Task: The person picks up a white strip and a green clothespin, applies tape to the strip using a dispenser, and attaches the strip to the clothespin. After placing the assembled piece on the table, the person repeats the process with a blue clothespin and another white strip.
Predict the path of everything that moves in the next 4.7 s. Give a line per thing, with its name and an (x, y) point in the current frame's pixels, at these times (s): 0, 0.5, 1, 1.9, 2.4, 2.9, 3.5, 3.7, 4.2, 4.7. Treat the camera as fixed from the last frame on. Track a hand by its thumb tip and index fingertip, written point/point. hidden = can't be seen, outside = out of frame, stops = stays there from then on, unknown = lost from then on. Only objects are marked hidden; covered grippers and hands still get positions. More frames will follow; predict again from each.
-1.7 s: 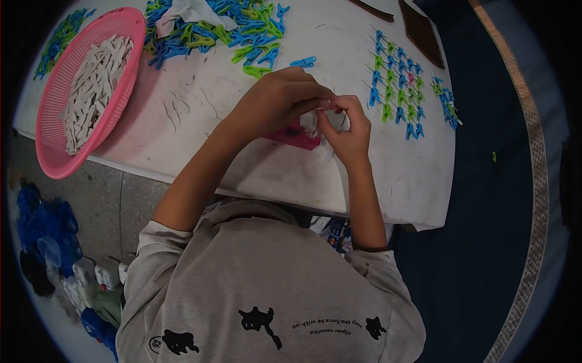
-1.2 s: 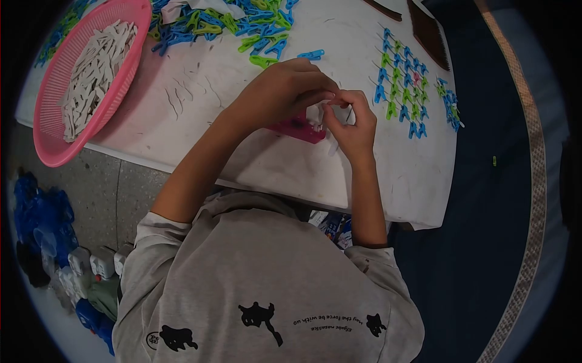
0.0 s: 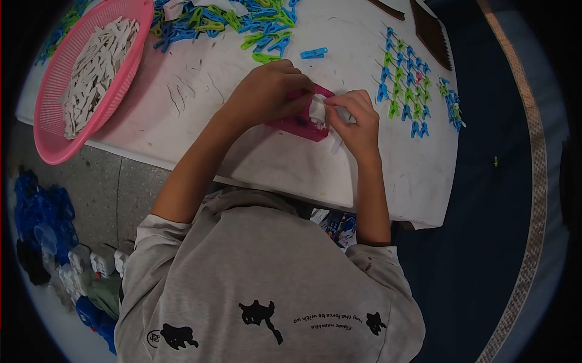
white strip: (320, 99) (322, 103) (323, 104) (337, 102) (328, 88) (293, 64) (302, 41) (315, 44) (340, 81) (365, 115)
blue clothespin: (314, 54) (314, 54) (314, 54) (314, 54) (314, 54) (314, 54) (319, 59) (318, 61) (450, 122) (471, 179)
left hand: (306, 99)/(308, 90) (308, 101)/(309, 95) (310, 102)/(310, 94) (310, 103)/(312, 94) (314, 103)/(314, 94) (291, 71)/(288, 68) (302, 46)/(292, 50) (314, 49)/(303, 55) (331, 85)/(326, 90) (354, 120)/(349, 117)
right hand: (331, 109)/(331, 101) (333, 110)/(332, 102) (335, 111)/(336, 103) (345, 104)/(343, 93) (327, 93)/(326, 76) (338, 54)/(338, 32) (322, 50)/(328, 58) (326, 60)/(328, 61) (445, 128)/(442, 104) (459, 207)/(475, 154)

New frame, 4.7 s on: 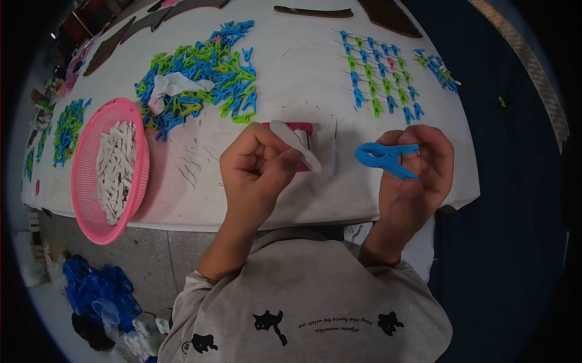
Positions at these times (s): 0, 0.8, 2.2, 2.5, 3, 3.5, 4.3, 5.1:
white strip: (296, 145) (304, 152) (315, 155) (315, 155) (313, 154) (311, 145) (312, 145) (296, 133)
blue clothespin: (386, 158) (358, 161) (347, 160) (347, 161) (343, 162) (337, 159) (316, 150) (297, 134)
left hand: (290, 153)/(281, 154) (306, 161)/(296, 157) (317, 166)/(310, 156) (317, 167)/(310, 156) (316, 167)/(308, 159) (311, 162)/(305, 159) (291, 154)/(290, 154) (246, 157)/(244, 158)
right hand: (405, 187)/(417, 121) (369, 183)/(392, 145) (360, 179)/(379, 131) (362, 181)/(379, 129) (360, 179)/(377, 128) (355, 176)/(374, 130) (324, 162)/(322, 147) (304, 137)/(301, 124)

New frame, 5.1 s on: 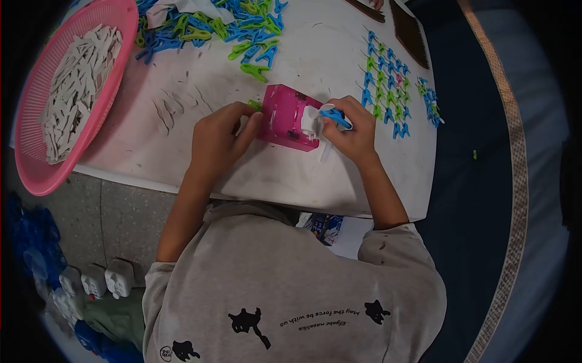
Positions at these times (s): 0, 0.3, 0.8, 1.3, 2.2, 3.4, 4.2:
white strip: (319, 112) (316, 114) (315, 116) (312, 119) (313, 121) (321, 125) (325, 126)
blue clothespin: (335, 116) (332, 119) (330, 122) (326, 122) (326, 125) (334, 131) (336, 131)
right hand: (326, 118)/(329, 105) (323, 122)/(325, 108) (323, 127)/(325, 110) (320, 126)/(322, 113) (322, 130)/(322, 116) (330, 134)/(330, 124) (336, 134)/(336, 125)

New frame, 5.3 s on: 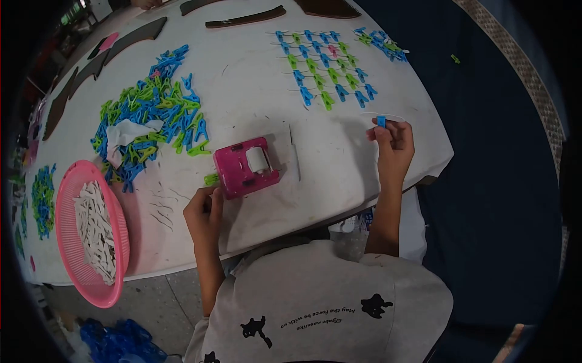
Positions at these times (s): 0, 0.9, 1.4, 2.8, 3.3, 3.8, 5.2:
white strip: (379, 117) (360, 112) (380, 106) (378, 105) (376, 100) (335, 132) (320, 134)
blue clothespin: (381, 122) (365, 118) (384, 111) (384, 111) (382, 121) (342, 156) (322, 158)
left hand: (218, 190)/(216, 193) (215, 191)/(214, 193) (215, 187)/(215, 191) (213, 188)/(214, 192) (314, 162)/(244, 99) (311, 161)/(267, 91) (303, 144)/(278, 100)
right hand: (376, 126)/(379, 116) (368, 118)/(366, 124) (389, 110)/(390, 116) (382, 119)/(388, 119) (366, 128)/(388, 123) (326, 161)/(353, 151) (311, 167)/(336, 157)

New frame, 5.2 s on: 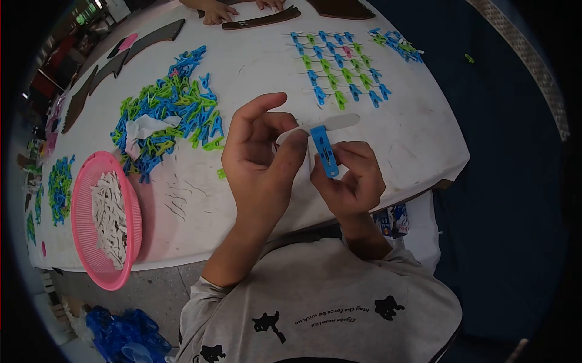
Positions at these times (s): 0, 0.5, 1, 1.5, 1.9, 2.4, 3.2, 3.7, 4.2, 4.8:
white strip: (320, 126) (303, 117) (394, 97) (395, 107) (392, 108) (391, 108) (390, 105) stops
blue clothespin: (325, 151) (312, 135) (397, 107) (398, 113) (396, 113) (395, 113) (395, 111) stops
left hand: (302, 134)/(278, 93) (287, 128)/(261, 99) (190, 211)/(161, 178) (184, 208)/(186, 202) (180, 209)/(185, 204) (179, 210)/(184, 204) stops
right hand: (315, 160)/(337, 149) (313, 153)/(332, 144) (398, 117)/(404, 119) (401, 120)/(405, 124) (399, 119)/(403, 122) (397, 118)/(403, 121) (395, 120)/(399, 122) (394, 117)/(399, 120) stops

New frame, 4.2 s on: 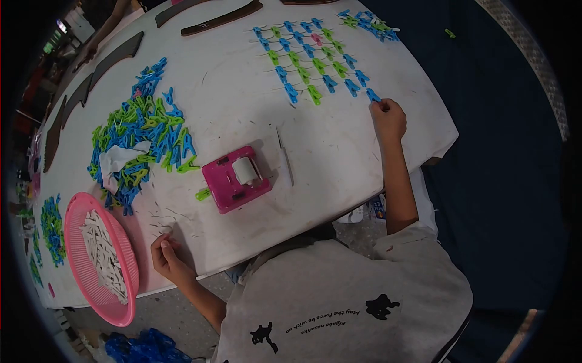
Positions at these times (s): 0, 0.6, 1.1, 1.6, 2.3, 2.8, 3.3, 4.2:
left hand: (162, 241)/(166, 235) (162, 241)/(168, 237) (161, 251)/(156, 248) (162, 249)/(146, 242) (118, 162)/(117, 160) (173, 189)/(167, 179) (176, 207)/(165, 192) (176, 220)/(171, 213)
right hand: (375, 105)/(380, 106) (375, 105)/(381, 105) (376, 113)/(382, 110) (373, 123)/(381, 116) (379, 121)/(382, 118) stops

